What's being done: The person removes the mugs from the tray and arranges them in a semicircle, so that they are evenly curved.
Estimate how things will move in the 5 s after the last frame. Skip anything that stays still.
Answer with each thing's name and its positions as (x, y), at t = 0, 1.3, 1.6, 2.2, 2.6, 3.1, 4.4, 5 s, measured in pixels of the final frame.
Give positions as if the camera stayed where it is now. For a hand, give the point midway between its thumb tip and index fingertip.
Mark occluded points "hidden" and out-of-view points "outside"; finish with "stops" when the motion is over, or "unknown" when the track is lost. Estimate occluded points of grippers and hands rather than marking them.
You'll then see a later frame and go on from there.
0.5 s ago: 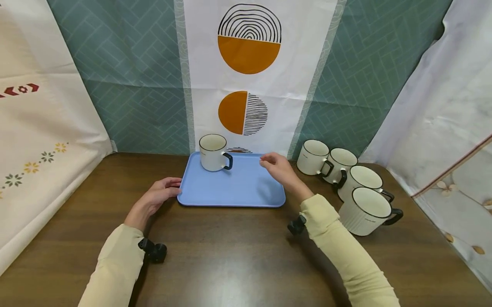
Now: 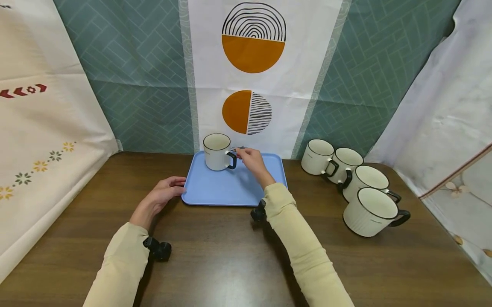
white mug with black handle: (218, 152) (217, 152) (219, 155) (231, 156) (246, 151) (264, 160) (330, 223) (346, 228)
right hand: (233, 152) (225, 157) (229, 157) (242, 157) (259, 154) (281, 166) (356, 230) (377, 239)

